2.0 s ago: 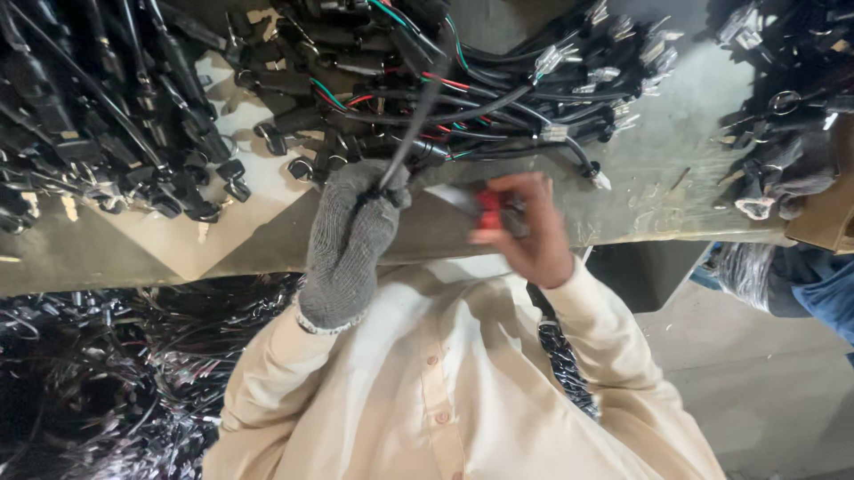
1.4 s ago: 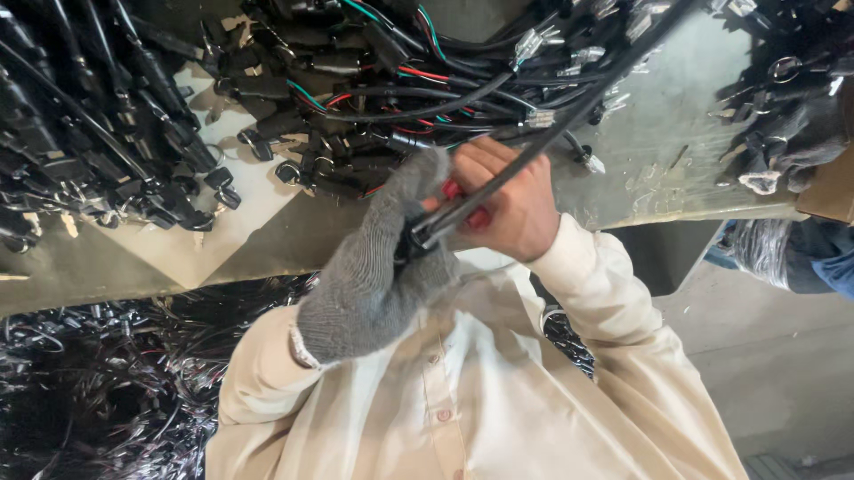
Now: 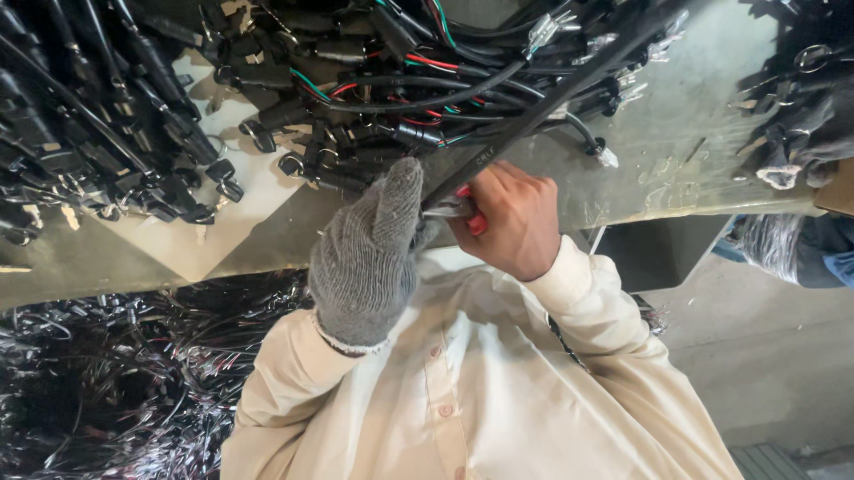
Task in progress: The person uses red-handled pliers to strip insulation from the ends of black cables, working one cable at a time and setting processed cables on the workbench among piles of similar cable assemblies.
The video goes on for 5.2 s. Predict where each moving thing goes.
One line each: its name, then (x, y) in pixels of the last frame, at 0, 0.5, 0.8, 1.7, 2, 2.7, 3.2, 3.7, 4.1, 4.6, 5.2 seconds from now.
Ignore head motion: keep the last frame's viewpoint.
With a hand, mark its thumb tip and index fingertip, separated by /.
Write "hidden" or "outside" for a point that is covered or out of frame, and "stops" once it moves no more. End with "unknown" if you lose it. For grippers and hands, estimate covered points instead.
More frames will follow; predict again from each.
black cable with key switch: (491, 152) (484, 146) (513, 201) (516, 210) (496, 179) hidden hidden hidden hidden hidden hidden
black cable with key switch: hidden hidden hidden hidden hidden (458, 75) (456, 28) (412, 65) (428, 211) (393, 174) (560, 216)
left hand: (425, 221)/(403, 161) (426, 229)/(400, 152) (442, 295)/(452, 201) (435, 289)/(447, 204) (432, 278)/(430, 188) (392, 190)/(390, 124) (412, 173)/(372, 56) (394, 162)/(397, 136) (446, 146)/(471, 110) (411, 186)/(416, 156) (500, 236)/(505, 205)
right hand: (455, 209)/(463, 186) (429, 205)/(444, 186) (407, 225)/(450, 197) (405, 221)/(444, 200) (442, 216)/(464, 191) (445, 124)/(470, 32) (541, 46)/(542, 5) (564, 63)/(564, 38) (439, 287)/(398, 254) (424, 203)/(433, 177) outside

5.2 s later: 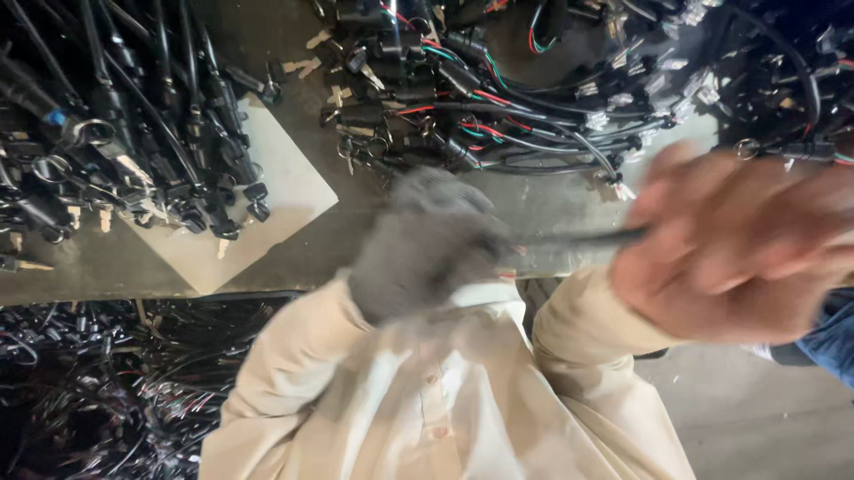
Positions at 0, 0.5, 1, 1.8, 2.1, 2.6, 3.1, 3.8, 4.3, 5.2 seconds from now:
black cable with key switch: (547, 244) (364, 169) (355, 246) (357, 197) (392, 160) (346, 291) (359, 151) (482, 194) (487, 212) (474, 193)
left hand: (497, 261)/(502, 235) (409, 192)/(403, 162) (432, 243)/(418, 209) (430, 232)/(415, 190) (445, 235)/(445, 192) (435, 290)/(441, 263) (382, 194)/(401, 176) (438, 254)/(438, 210) (439, 267)/(436, 216) (422, 245)/(415, 199)
right hand: (818, 229)/(770, 222) (432, 233)/(439, 184) (463, 219)/(458, 176) (451, 232)/(437, 198) (448, 230)/(438, 227) (440, 289)/(407, 260) (430, 273)/(458, 207) (455, 245)/(463, 220) (426, 235)/(463, 217) (439, 242)/(457, 220)

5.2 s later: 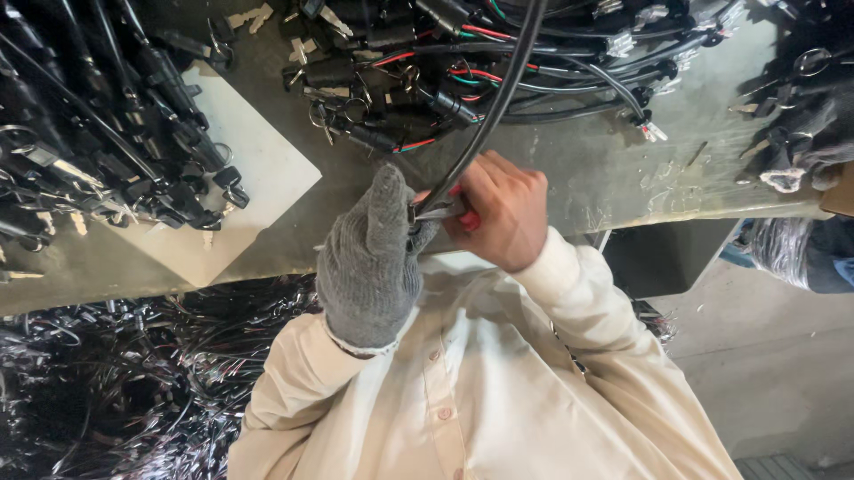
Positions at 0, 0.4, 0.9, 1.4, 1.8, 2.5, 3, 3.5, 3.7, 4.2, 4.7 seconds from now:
red-handled pliers: (460, 208) (452, 214) (465, 217) (441, 172) (459, 167) stops
black cable with key switch: (471, 152) (472, 142) (493, 177) hidden hidden hidden hidden hidden hidden hidden hidden
black cable with key switch: hidden hidden hidden hidden (447, 68) (408, 220) (408, 214) (583, 269) (560, 235) (331, 183) (334, 200)
left hand: (417, 217)/(401, 168) (396, 206)/(390, 160) (437, 262)/(435, 180) (191, 169)/(95, 123) (394, 126)/(342, 41) (437, 189)/(447, 165) (379, 213)/(419, 187) (541, 303)/(543, 287) (488, 276)/(483, 246) (402, 184)/(396, 153) (435, 215)/(415, 184)
right hand: (439, 208)/(456, 183) (430, 223)/(441, 183) (405, 219)/(440, 195) (438, 186)/(458, 136) (527, 76)/(523, 55) (449, 242)/(430, 250) (429, 231)/(420, 201) outside/(731, 272) outside/(749, 174) (466, 198)/(443, 166) (448, 202)/(436, 162)

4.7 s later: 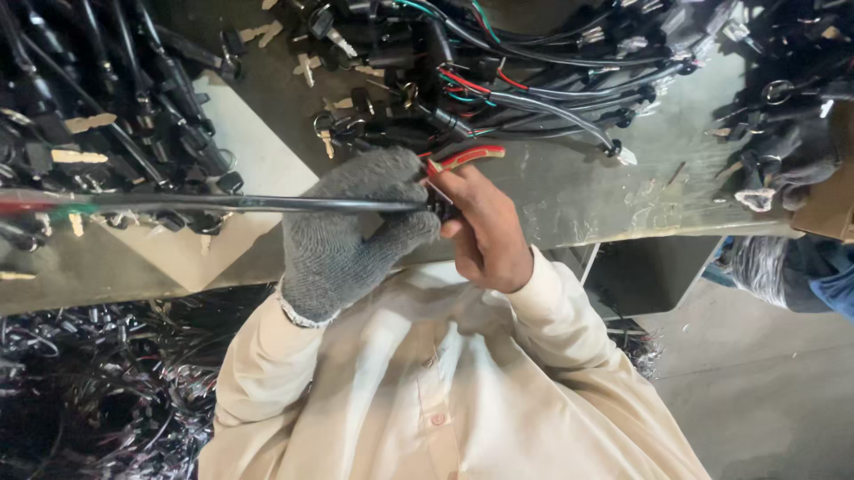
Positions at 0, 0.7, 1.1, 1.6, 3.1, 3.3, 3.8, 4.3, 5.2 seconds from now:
red-handled pliers: (446, 165) (446, 165) (446, 165) (446, 165) (457, 207) (456, 211) (469, 218) (460, 231) (463, 181)
black cable with key switch: (334, 205) (398, 120) (340, 250) (392, 117) (461, 149) (459, 154) (481, 153) (495, 205) hidden
left hand: (431, 222)/(412, 192) (452, 224)/(439, 181) (439, 281)/(447, 239) (423, 201)/(432, 165) (435, 257)/(424, 193) (432, 245)/(413, 186) (418, 226)/(405, 179) (434, 275)/(437, 199) (342, 170)/(287, 97)
right hand: (443, 211)/(433, 173) (448, 211)/(434, 206) (442, 255)/(427, 229) (437, 218)/(455, 168) (443, 222)/(445, 187) (445, 227)/(443, 186) (453, 227)/(467, 208) (435, 221)/(446, 198) (499, 117)/(500, 76)

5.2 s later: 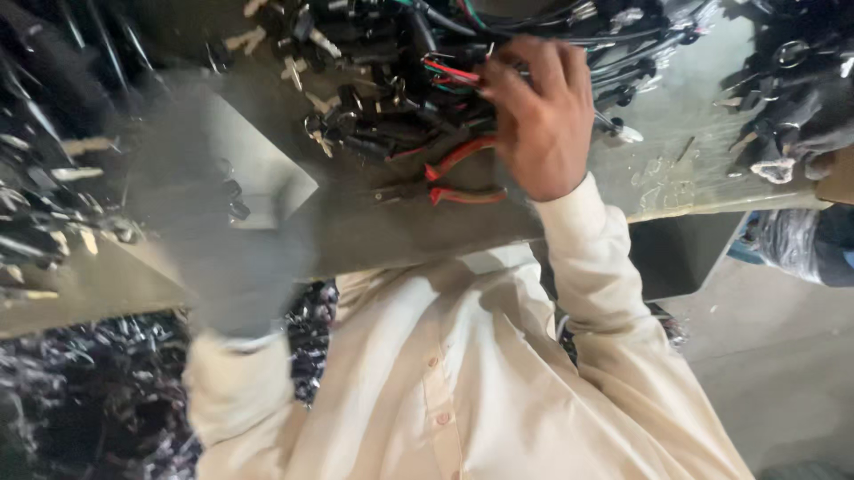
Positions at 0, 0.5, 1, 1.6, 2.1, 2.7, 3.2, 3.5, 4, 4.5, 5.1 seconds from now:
red-handled pliers: (442, 184) (442, 184) (442, 184) (442, 184) (442, 184) (442, 184) (442, 184) (442, 184) (442, 184) (442, 184) (514, 174)
black cable with key switch: (483, 80) (503, 185) (427, 254) (528, 274) (463, 137) (366, 216) (340, 180) (361, 122) (366, 203) (402, 102) (480, 140)
left hand: (328, 169)/(261, 98) (456, 247)/(462, 220) (353, 211)/(385, 191) (540, 296)/(543, 279) (414, 223)/(438, 247) (425, 219)/(411, 181) (430, 213)/(421, 177) (422, 188)/(408, 145) (446, 268)/(457, 228) (420, 190)/(426, 149) (415, 220)/(421, 168)
right hand: (488, 103)/(485, 59) (544, 153)/(505, 125) (431, 269)/(439, 260) (809, 249)/(642, 294) (667, 68)/(628, 28) (442, 207)/(440, 156) (450, 203)/(438, 165) (442, 191)/(424, 174) (452, 249)/(426, 227) (441, 209)/(456, 156) (467, 194)/(461, 153)

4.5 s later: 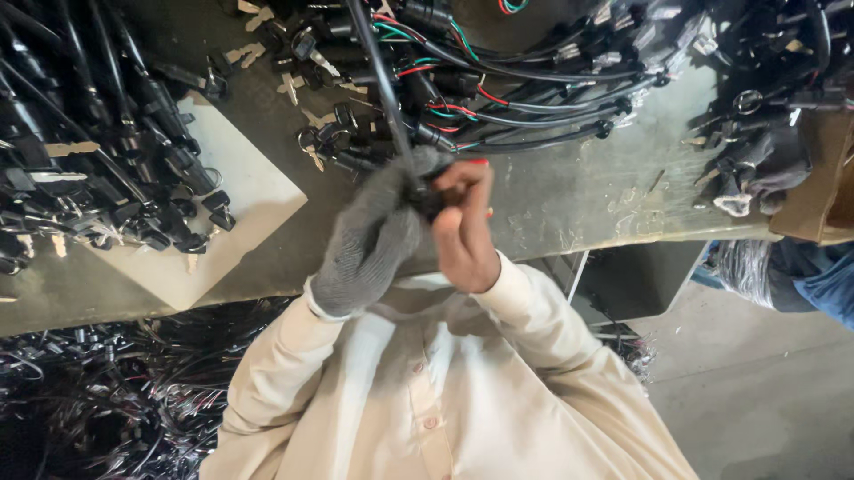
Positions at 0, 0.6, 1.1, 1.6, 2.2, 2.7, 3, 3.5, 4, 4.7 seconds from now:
red-handled pliers: (460, 180) (499, 202) (441, 221) (435, 229) (428, 235) (431, 236) (426, 203) (438, 196) stops
black cable with key switch: (396, 127) (463, 171) (457, 191) (436, 174) (438, 168) (450, 227) (125, 152) (105, 80) stops
black cable with key switch: hidden hidden hidden hidden hidden hidden hidden (468, 163) (428, 236) (417, 247)
left hand: (409, 210)/(417, 171) (404, 239)/(412, 190) (404, 271)/(416, 217) (389, 241)/(381, 186) (384, 240)/(380, 179) (393, 273)/(395, 200) (212, 198)/(113, 128) (439, 208)/(406, 123) (391, 210)/(389, 175) (433, 221)/(443, 201)
right hand: (427, 228)/(443, 178) (452, 215)/(448, 176) (406, 220)/(440, 200) (424, 234)/(423, 203) (413, 244)/(423, 209) (407, 242)/(418, 213) (398, 235)/(429, 182) (497, 168)/(487, 160) (441, 234)/(441, 229) (426, 247)/(442, 235)

